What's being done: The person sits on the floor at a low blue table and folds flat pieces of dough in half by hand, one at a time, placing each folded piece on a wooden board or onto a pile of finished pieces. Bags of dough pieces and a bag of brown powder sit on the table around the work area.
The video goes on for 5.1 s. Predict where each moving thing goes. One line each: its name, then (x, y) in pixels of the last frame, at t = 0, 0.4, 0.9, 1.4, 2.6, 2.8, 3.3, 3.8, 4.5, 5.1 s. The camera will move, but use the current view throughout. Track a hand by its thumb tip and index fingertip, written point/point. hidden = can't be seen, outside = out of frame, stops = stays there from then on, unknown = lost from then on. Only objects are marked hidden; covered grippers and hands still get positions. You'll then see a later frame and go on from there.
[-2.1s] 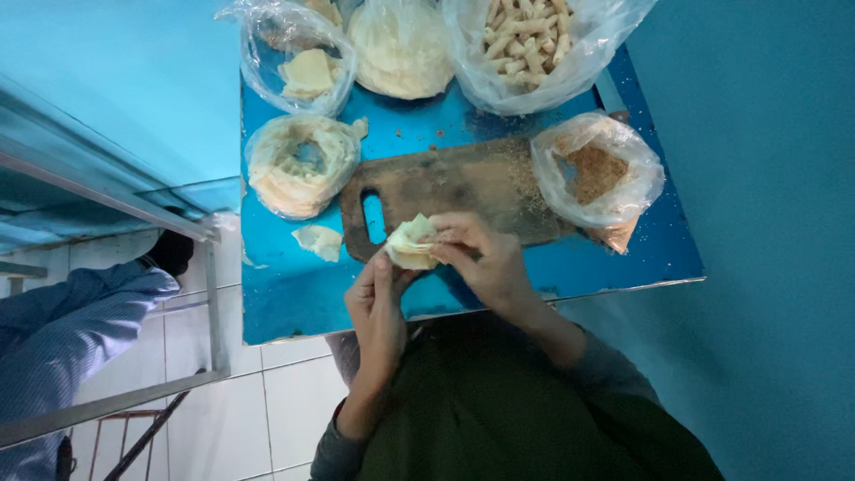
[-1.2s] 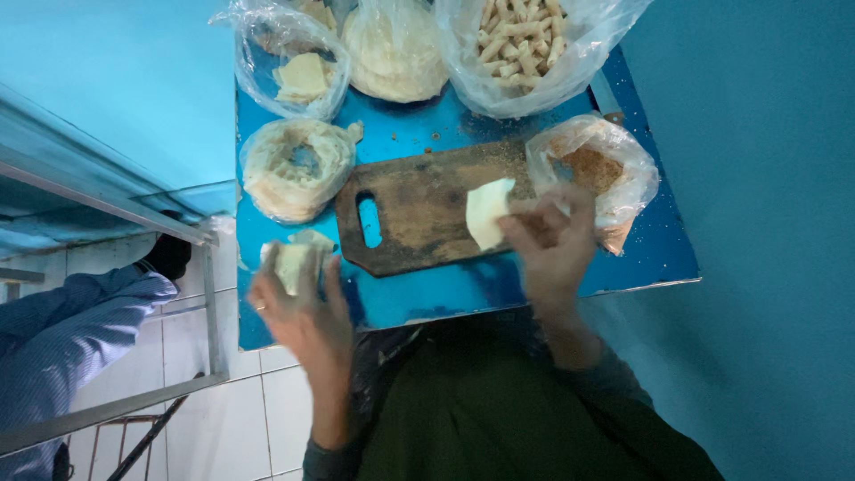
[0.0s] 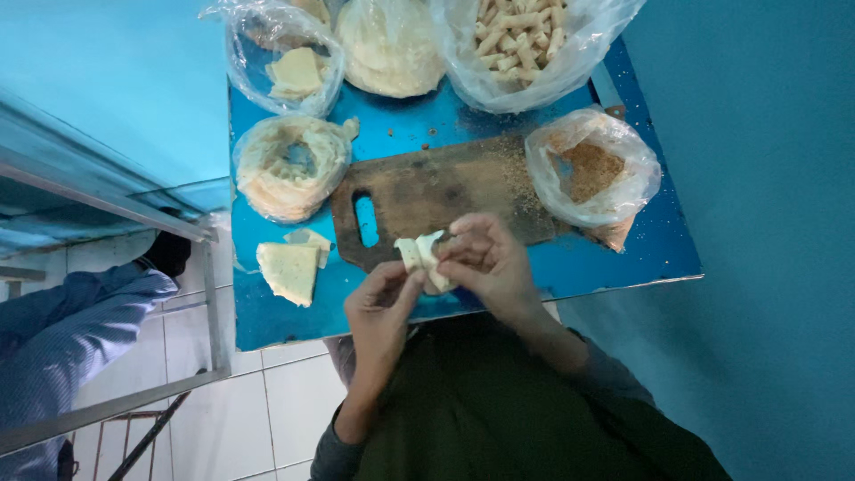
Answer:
thin pale dough wedge: hidden (431, 267) (452, 245) (419, 202) stops
thin pale dough wedge: hidden hidden hidden hidden (432, 260) (414, 259) (428, 263) (429, 273) (471, 191) (426, 217)
thin bunch of pale dough wedges: (423, 259) (416, 261) (392, 269) (366, 270) (404, 273) (401, 265) (404, 266) (408, 272) (359, 286) (385, 282)
left hand: (417, 277)/(416, 268) (418, 274)/(421, 270) (375, 272)/(385, 271) (341, 286)/(359, 273) (403, 273)/(405, 271) (418, 286)/(404, 277) (421, 289)/(407, 279) (426, 291)/(416, 280) (338, 291)/(345, 289) (359, 288)/(374, 282)
right hand: (449, 265)/(460, 228) (442, 268)/(446, 234) (471, 238)/(475, 201) (444, 227)/(434, 206) (446, 251)/(447, 221) (440, 269)/(439, 238) (450, 268)/(451, 233) (445, 275)/(447, 245) (484, 200)/(489, 184) (447, 233)/(437, 203)

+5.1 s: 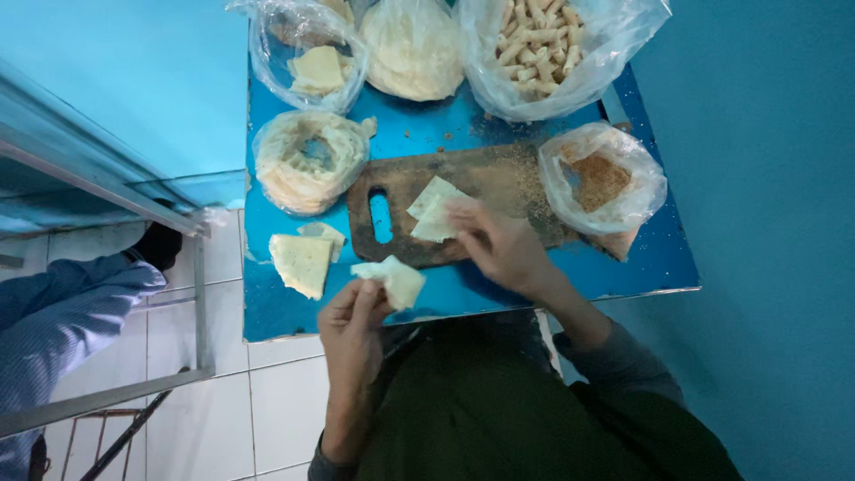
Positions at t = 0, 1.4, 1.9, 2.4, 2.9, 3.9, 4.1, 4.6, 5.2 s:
thin bunch of pale dough wedges: (393, 281) (331, 264) (339, 270) stops
left hand: (367, 286)/(382, 281) (352, 272)/(330, 256) (429, 259)/(429, 234) (435, 259)/(426, 242) (438, 261)/(429, 235) (431, 249)/(424, 243) (433, 248)/(424, 241) (436, 239)/(416, 213) (437, 236)/(416, 210)
right hand: (459, 235)/(451, 205) (456, 268)/(446, 258) (473, 263)/(453, 247) (357, 159)/(311, 149) (328, 149)/(308, 158) (477, 211)/(450, 203) (471, 226)/(440, 215) (474, 215)/(450, 184) (469, 197)/(428, 175)

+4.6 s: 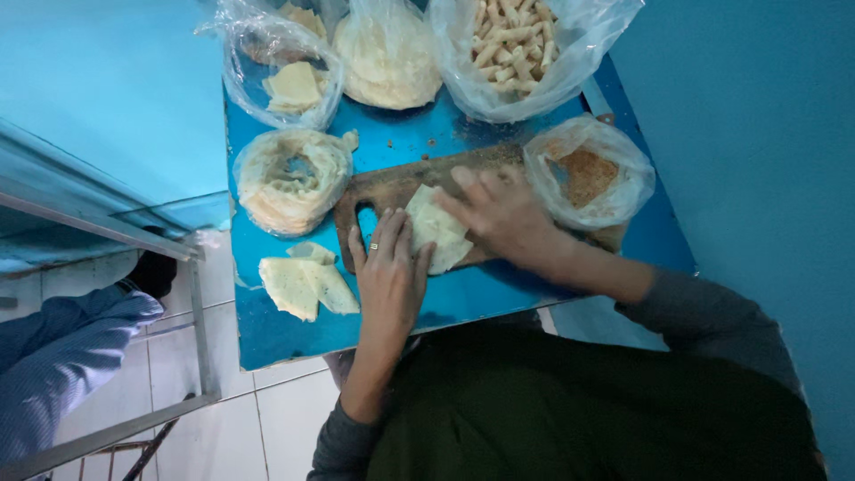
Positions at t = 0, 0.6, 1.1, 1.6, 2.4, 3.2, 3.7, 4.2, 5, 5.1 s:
left hand: (428, 247)/(406, 222) (429, 244)/(406, 219) (436, 246)/(409, 220) (437, 248)/(408, 227) (397, 269)/(387, 256) (409, 268)/(395, 261) (412, 268)/(407, 265) (404, 274)/(406, 258) (414, 264)/(407, 258) (415, 263)/(406, 257)
right hand: (465, 220)/(438, 190) (458, 202)/(415, 184) (451, 245)/(427, 202) (494, 208)/(479, 162) (557, 199)/(554, 127) (429, 264)/(419, 229) (585, 182)/(625, 143) (571, 184)/(585, 137) (459, 237)/(465, 206) (471, 244)/(476, 201)

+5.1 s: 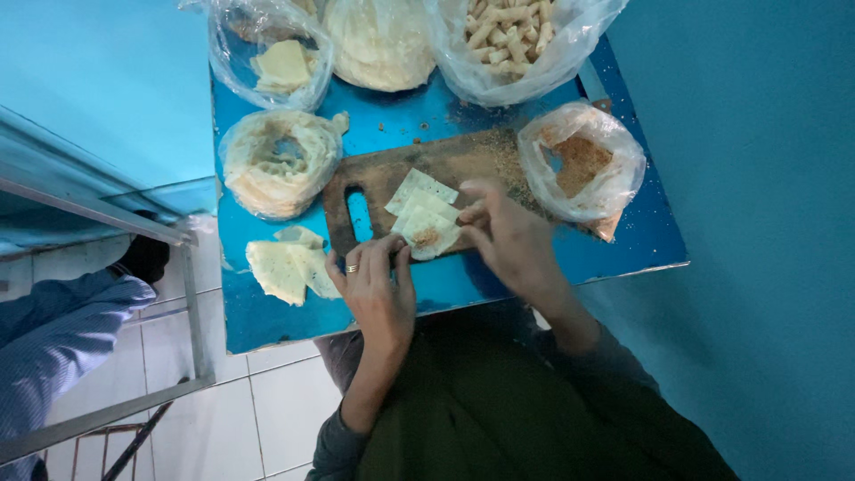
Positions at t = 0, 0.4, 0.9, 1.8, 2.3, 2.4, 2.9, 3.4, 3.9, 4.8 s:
thin pale dough wedge: (429, 232) (430, 232) (423, 231) (421, 229) (422, 224) (422, 225) (422, 219) (425, 215) (480, 156) (615, 8)
left hand: (405, 249)/(396, 243) (413, 246)/(406, 240) (413, 259)/(412, 244) (413, 249)/(407, 240) (409, 229)/(402, 221) (408, 226)/(402, 215) (405, 227)/(402, 219) (405, 224)/(408, 217) (406, 235)/(387, 189) (405, 235)/(388, 205)
right hand: (462, 231)/(468, 187) (454, 236)/(461, 194) (441, 247)/(443, 209) (430, 245)/(425, 220) (423, 220)/(422, 203) (426, 224)/(424, 213) (426, 218)/(422, 200) (429, 211)/(426, 180) (418, 198)/(402, 177) (586, 46)/(622, 4)

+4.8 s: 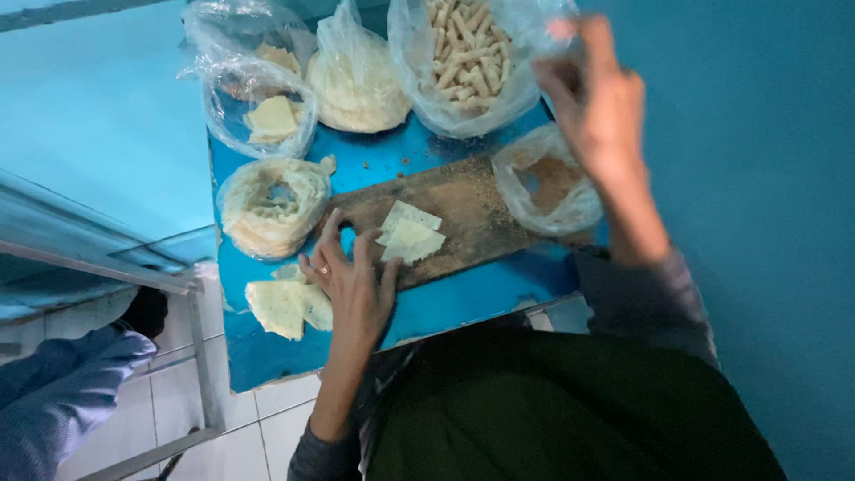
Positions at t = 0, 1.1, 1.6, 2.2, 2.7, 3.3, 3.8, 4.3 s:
left hand: (397, 263)/(377, 236) (386, 263)/(375, 256) (397, 257)/(390, 255) (400, 249)/(398, 239) (399, 263)/(395, 253) (397, 241)/(388, 234) (390, 254)/(396, 243) (394, 240)/(395, 233)
right hand: (542, 78)/(566, 40) (407, 264)/(403, 247) (440, 239)/(441, 204) (433, 238)/(435, 205) (423, 250)/(415, 216) (412, 236)/(404, 205) (415, 247)/(411, 229) (408, 228)/(412, 205)

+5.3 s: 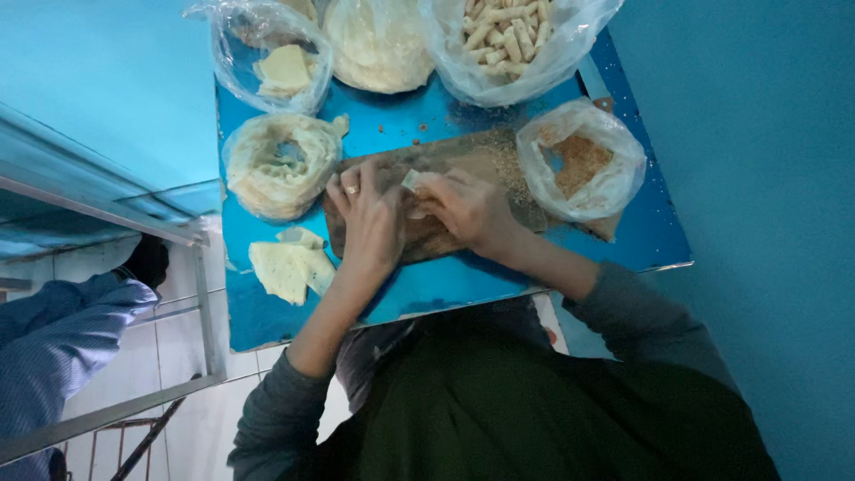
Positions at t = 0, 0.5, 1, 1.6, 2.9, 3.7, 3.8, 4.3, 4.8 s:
thin pale dough wedge: (412, 178) (412, 178) (412, 178) (412, 178) (412, 178) (412, 178) (412, 178) (414, 216) (412, 210)
thin pale dough wedge: (413, 196) (411, 185) (406, 165) (601, 30) hidden hidden hidden hidden hidden
left hand: (406, 204)/(405, 190) (400, 196)/(402, 186) (398, 211)/(375, 200) (396, 205)/(387, 195) (393, 203)/(383, 181) (393, 200)/(384, 184) (393, 201)/(384, 183) (402, 197)/(396, 182) (406, 202)/(406, 182)
right hand: (422, 206)/(417, 181) (418, 186)/(418, 164) (412, 183)/(400, 146) (576, 54)/(610, 21) (420, 220)/(411, 189) (551, 160)/(572, 130) (502, 164)/(520, 138) (447, 192)/(452, 156) (429, 192)/(436, 157)

